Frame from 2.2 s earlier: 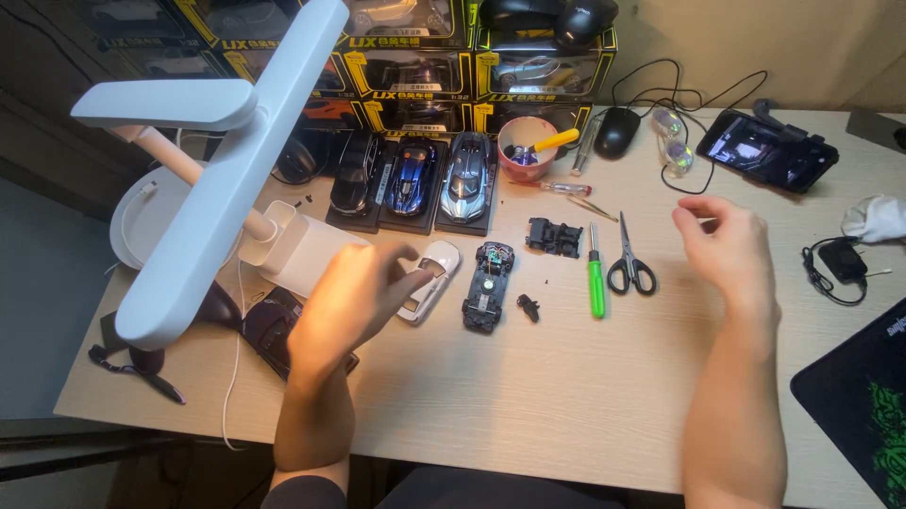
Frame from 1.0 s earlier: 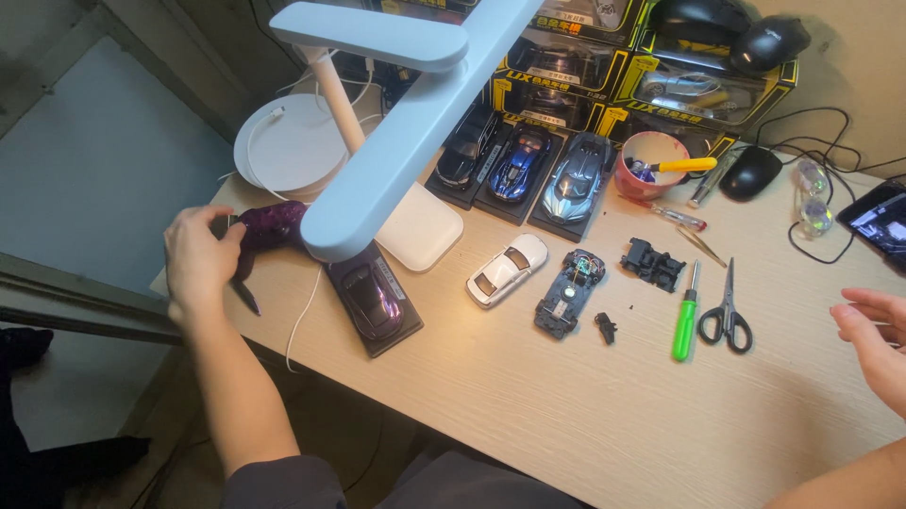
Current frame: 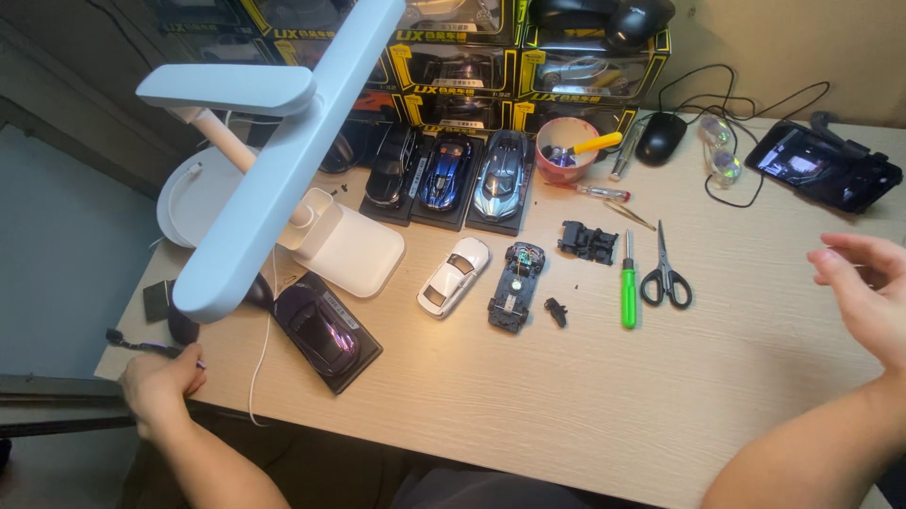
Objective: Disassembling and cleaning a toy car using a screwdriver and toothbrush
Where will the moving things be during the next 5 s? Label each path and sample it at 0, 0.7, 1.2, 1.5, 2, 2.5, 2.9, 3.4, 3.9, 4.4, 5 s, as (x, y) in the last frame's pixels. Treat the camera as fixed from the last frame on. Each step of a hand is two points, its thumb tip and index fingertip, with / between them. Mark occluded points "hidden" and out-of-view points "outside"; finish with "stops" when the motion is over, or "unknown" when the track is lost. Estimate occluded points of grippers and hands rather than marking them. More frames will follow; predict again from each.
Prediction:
purple and black toothbrush: (160, 349) (535, 319) (670, 250) (667, 244) (589, 301) (569, 319) (565, 324) (593, 308) (581, 302) (569, 317) (583, 302)
black toy car chassis with wiring: (515, 286) (515, 286) (515, 286) (523, 281) (517, 279) (529, 283) (529, 285) (538, 287) (546, 295) stops
left hand: (195, 344)/(202, 383) (510, 401)/(493, 402) (576, 319)/(521, 297) (554, 332)/(499, 271) (524, 317)/(499, 262) (532, 322)/(528, 261) (526, 325)/(527, 264) (540, 335)/(532, 268) (553, 346)/(544, 280) (553, 347)/(529, 274) (555, 351)/(525, 269)
right hand: (818, 249)/(823, 237) (635, 328)/(618, 290) (661, 235)/(686, 177) (656, 241)/(658, 194) (589, 315)/(567, 287) (585, 339)/(557, 310) (571, 345)/(549, 315) (599, 336)/(580, 294) (584, 326)/(577, 297) (591, 341)/(568, 316) (603, 332)/(581, 303)

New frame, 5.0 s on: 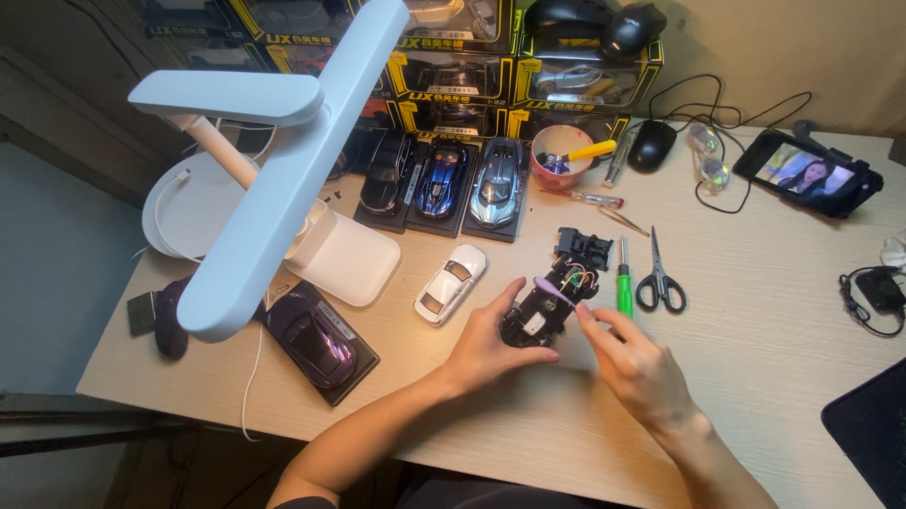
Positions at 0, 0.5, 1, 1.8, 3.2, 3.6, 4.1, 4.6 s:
purple and black toothbrush: (582, 310) (579, 320) (569, 329) (571, 330) (574, 333) (569, 332) (563, 336) (556, 342)
black toy car chassis with wiring: (548, 304) (544, 298) (537, 291) (536, 288) (524, 268) (527, 274) (530, 282) (509, 271)
left hand: (556, 359)/(522, 277) (551, 352)/(534, 284) (548, 348)/(532, 281) (548, 347)/(532, 282) (516, 298)/(525, 274) (512, 294)/(528, 280) (514, 295)/(529, 294) (502, 285)/(498, 290)
right hand: (601, 339)/(579, 311) (586, 345)/(578, 317) (584, 350)/(568, 335) (596, 352)/(571, 331) (584, 351)/(571, 331) (601, 358)/(568, 333) (599, 356)/(560, 335) (584, 361)/(554, 339)

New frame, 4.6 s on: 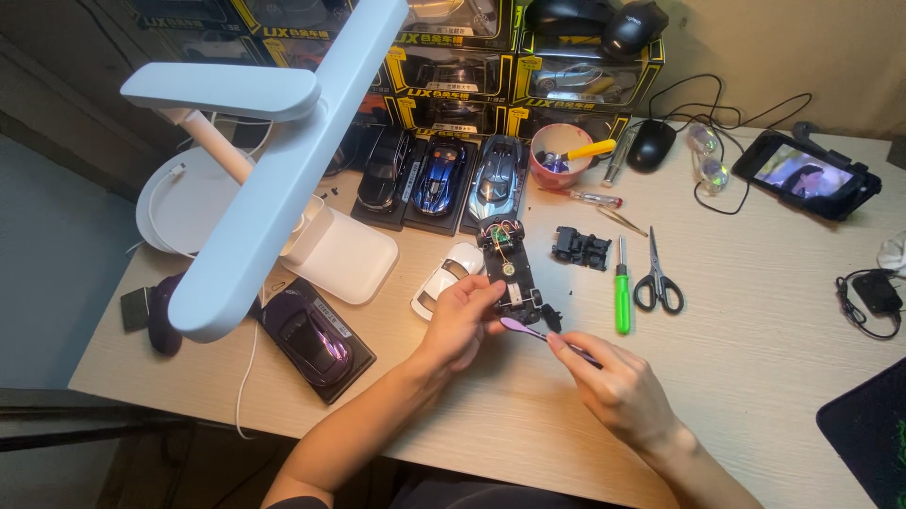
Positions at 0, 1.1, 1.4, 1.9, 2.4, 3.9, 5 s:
purple and black toothbrush: (555, 342) (588, 330) (621, 314) (635, 311) (617, 302) (621, 304) (590, 314)
black toy car chassis with wiring: (508, 270) (512, 273) (525, 290) (535, 306) (544, 338) (532, 320) (523, 300)
left hand: (501, 284)/(497, 289) (502, 284)/(494, 292) (514, 301)/(520, 278) (519, 314)/(529, 299) (538, 340)/(544, 325) (519, 319)/(531, 308) (509, 300)/(520, 285)
right hand: (583, 362)/(552, 338) (610, 345)/(587, 331) (625, 330)/(622, 315) (642, 324)/(637, 312) (619, 321)/(605, 309) (622, 324)/(621, 304) (601, 336)/(591, 311)

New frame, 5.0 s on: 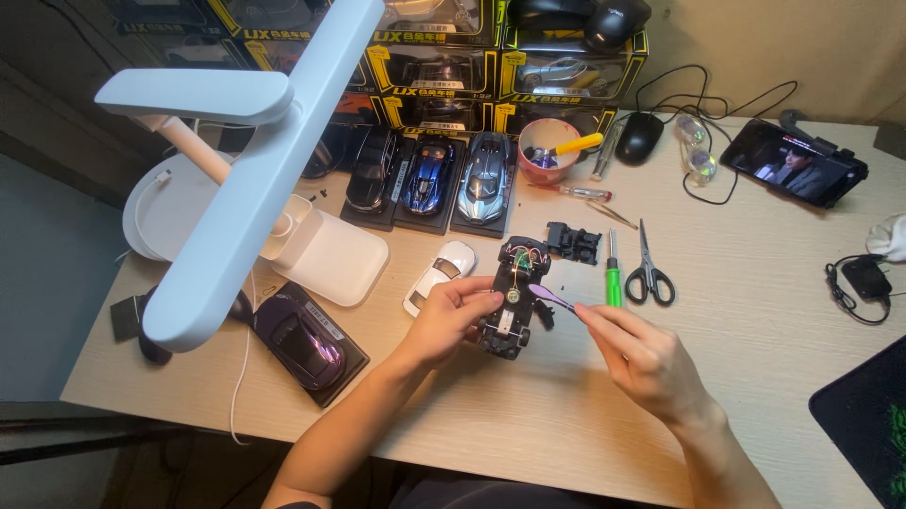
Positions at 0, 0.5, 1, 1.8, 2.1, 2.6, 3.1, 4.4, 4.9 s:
purple and black toothbrush: (580, 310) (580, 316) (585, 321) (574, 317) (570, 323) (574, 318) (583, 329) (631, 283) (628, 280)
black toy car chassis with wiring: (514, 297) (516, 303) (522, 300) (529, 306) (532, 311) (532, 311) (525, 301) (507, 302) (522, 303)
left hand: (500, 297)/(511, 282) (505, 301)/(518, 293) (506, 301)/(524, 285) (516, 330)/(529, 293) (517, 334)/(531, 296) (516, 333)/(529, 296) (509, 324)/(520, 287) (478, 304)/(491, 283) (547, 322)/(546, 298)
right hand: (592, 331)/(581, 307) (605, 334)/(582, 314) (598, 338)/(590, 310) (603, 335)/(588, 323) (603, 342)/(584, 327) (606, 337)/(588, 323) (615, 351)/(598, 334) (648, 307)/(642, 288) (641, 298)/(633, 282)

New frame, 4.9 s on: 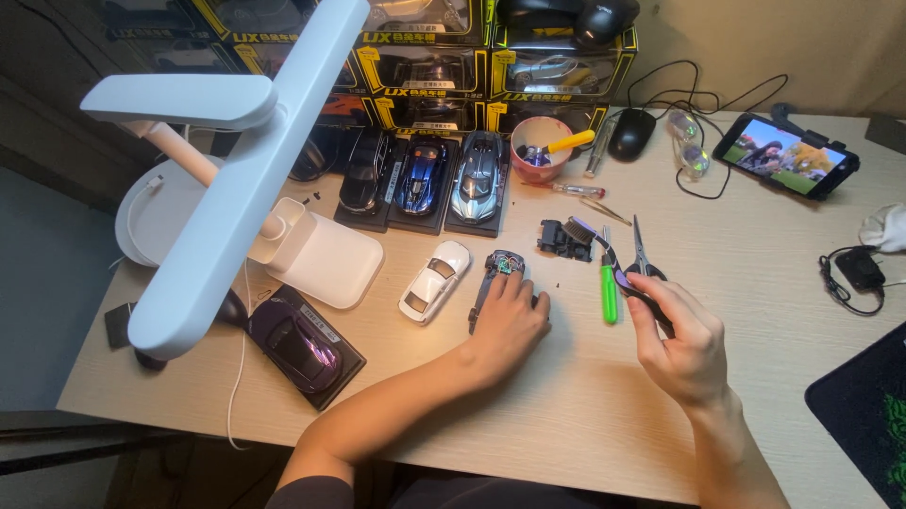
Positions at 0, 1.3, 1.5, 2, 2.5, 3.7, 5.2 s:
purple and black toothbrush: (621, 276) (644, 272) (618, 264) (624, 260) (621, 261) (640, 257) (608, 280)
small black plastic car part: (538, 307) (535, 205) (532, 223) (538, 218) (532, 214) (520, 202) (521, 239)
left hand: (543, 320)/(542, 296) (497, 203)/(529, 184) (509, 225)/(543, 205) (518, 222)/(548, 203) (512, 211)/(548, 198) (486, 198)/(510, 180) (512, 210)/(524, 228)
right hand: (635, 294)/(627, 278) (672, 295)/(665, 270) (640, 286)/(630, 267) (658, 286)/(637, 264) (655, 284)/(631, 262) (665, 286)/(655, 262) (641, 307)/(620, 284)

